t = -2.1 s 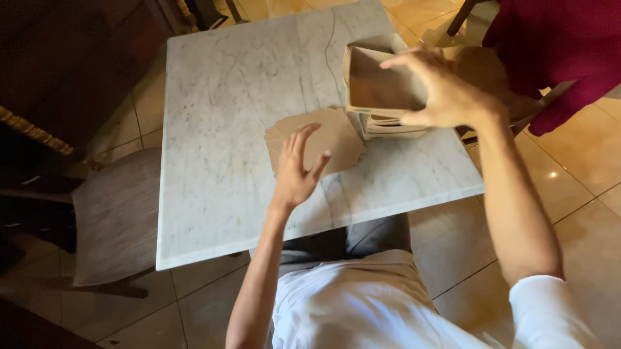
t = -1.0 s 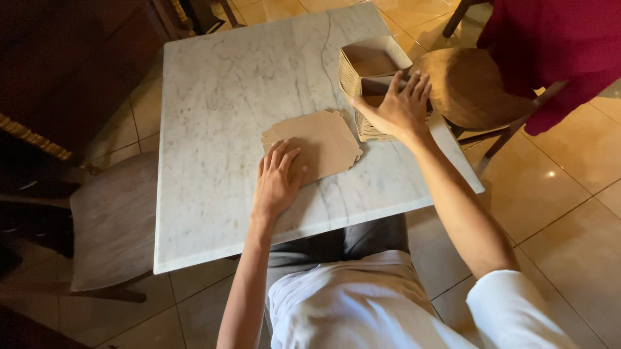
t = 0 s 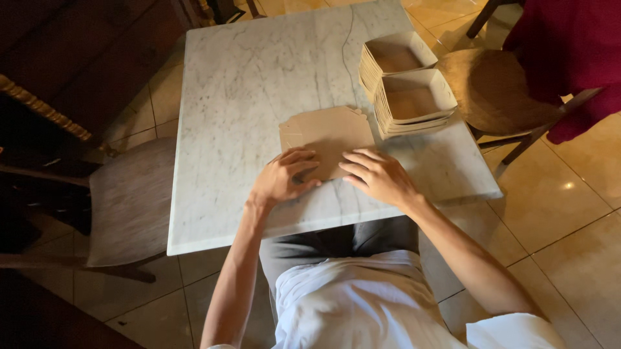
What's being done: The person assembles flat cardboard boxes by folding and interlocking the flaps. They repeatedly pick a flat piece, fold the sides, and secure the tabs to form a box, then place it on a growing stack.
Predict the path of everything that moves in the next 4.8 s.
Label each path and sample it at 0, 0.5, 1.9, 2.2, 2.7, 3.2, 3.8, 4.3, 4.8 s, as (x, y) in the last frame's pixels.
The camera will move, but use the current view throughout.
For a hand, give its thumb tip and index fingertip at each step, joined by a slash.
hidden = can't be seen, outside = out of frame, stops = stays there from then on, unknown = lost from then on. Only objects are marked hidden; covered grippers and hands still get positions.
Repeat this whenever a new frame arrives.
left hand: (318, 183)/(319, 165) (312, 176)/(313, 167) (308, 157)/(307, 149) (308, 158)/(308, 149) (305, 161)/(304, 146) (300, 164)/(302, 162) (302, 160)/(302, 168) (307, 164)/(309, 161) (304, 165)/(310, 160)
right hand: (347, 178)/(342, 166) (346, 167)/(347, 167) (323, 173)/(334, 148) (349, 170)/(352, 146) (350, 165)/(354, 163) (309, 184)/(313, 162) (335, 151)/(335, 148) (323, 158)/(320, 136) (347, 176)/(350, 154)

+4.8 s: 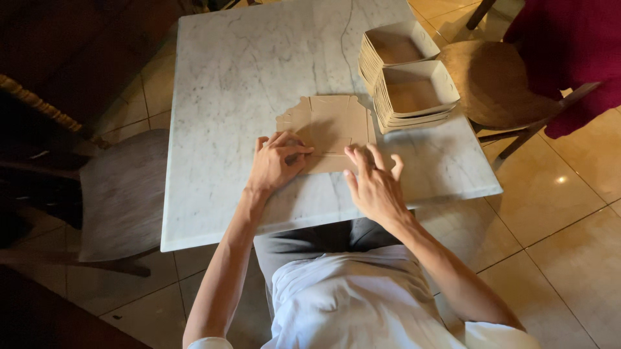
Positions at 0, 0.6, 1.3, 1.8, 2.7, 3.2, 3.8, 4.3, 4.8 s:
left hand: (302, 160)/(309, 154) (303, 160)/(303, 140) (294, 157)/(293, 153) (304, 153)/(294, 140) (307, 158)/(304, 150) (307, 159)/(306, 151) (309, 157)/(311, 158) (291, 156)/(302, 159) (310, 163)/(299, 154)
right hand: (347, 171)/(350, 149) (342, 157)/(350, 154) (338, 162)/(333, 157) (329, 146)/(323, 134) (339, 165)/(345, 144) (350, 154)/(365, 129) (322, 175)/(326, 163) (334, 166)/(334, 162) (327, 142)/(324, 144)

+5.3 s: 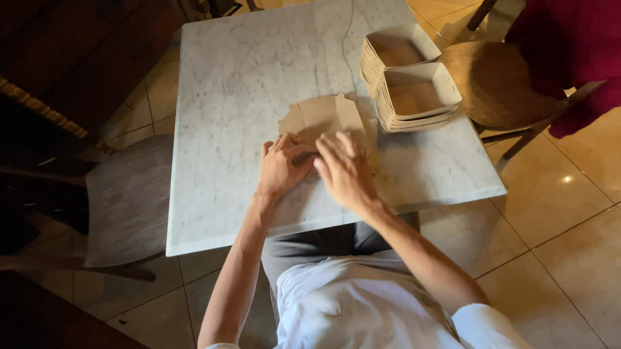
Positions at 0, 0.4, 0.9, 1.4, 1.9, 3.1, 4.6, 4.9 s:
left hand: (315, 163)/(313, 154) (317, 162)/(313, 151) (314, 162)/(312, 150) (321, 191)/(304, 156) (306, 160)/(299, 158) (304, 163)/(316, 155) (348, 167)/(349, 153) (348, 167)/(348, 156)
right hand: (316, 161)/(317, 141) (322, 173)/(325, 146) (350, 162)/(350, 139) (348, 153)/(345, 147) (340, 172)/(339, 169) (339, 174)/(319, 162) (366, 163)/(359, 158) (366, 166)/(356, 145)

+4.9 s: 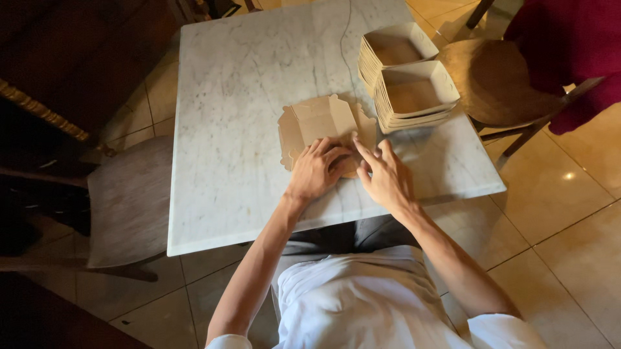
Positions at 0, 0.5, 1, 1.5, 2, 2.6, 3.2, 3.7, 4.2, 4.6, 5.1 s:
flat brown cardboard box blank: (318, 126) (318, 125) (318, 124) (318, 125) (331, 128) (329, 138) (329, 137) (324, 135) (324, 131) (325, 119) (331, 142)
left hand: (346, 165)/(347, 155) (346, 162)/(344, 157) (346, 162)/(345, 158) (343, 164)/(344, 157) (332, 160)/(333, 160) (311, 180)/(303, 167) (300, 165)/(293, 163) (335, 173)/(329, 168) (315, 149)/(315, 148) (303, 119)/(309, 122) (314, 176)/(310, 172)
right hand: (364, 164)/(355, 143) (364, 163)/(358, 152) (367, 168)/(363, 157) (368, 163)/(366, 151) (347, 168)/(351, 167) (336, 162)/(337, 160) (360, 168)/(356, 145) (341, 167)/(346, 170) (344, 143)/(345, 141) (337, 114)/(341, 124) (342, 177)/(342, 173)

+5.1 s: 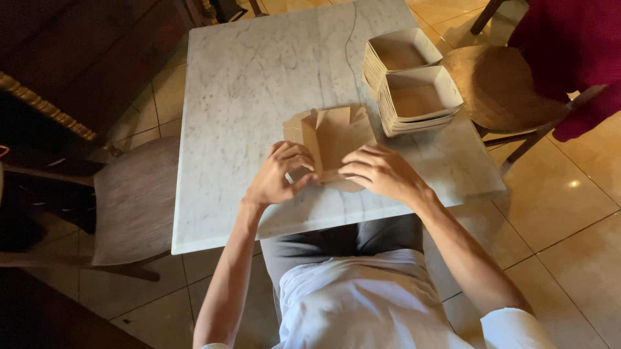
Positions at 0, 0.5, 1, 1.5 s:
left hand: (318, 177)/(314, 172) (323, 172)/(318, 169) (325, 171)/(323, 166) (309, 198)/(313, 166)
right hand: (345, 178)/(345, 173) (340, 166)/(341, 149) (355, 171)/(361, 177) (342, 168)/(353, 153)

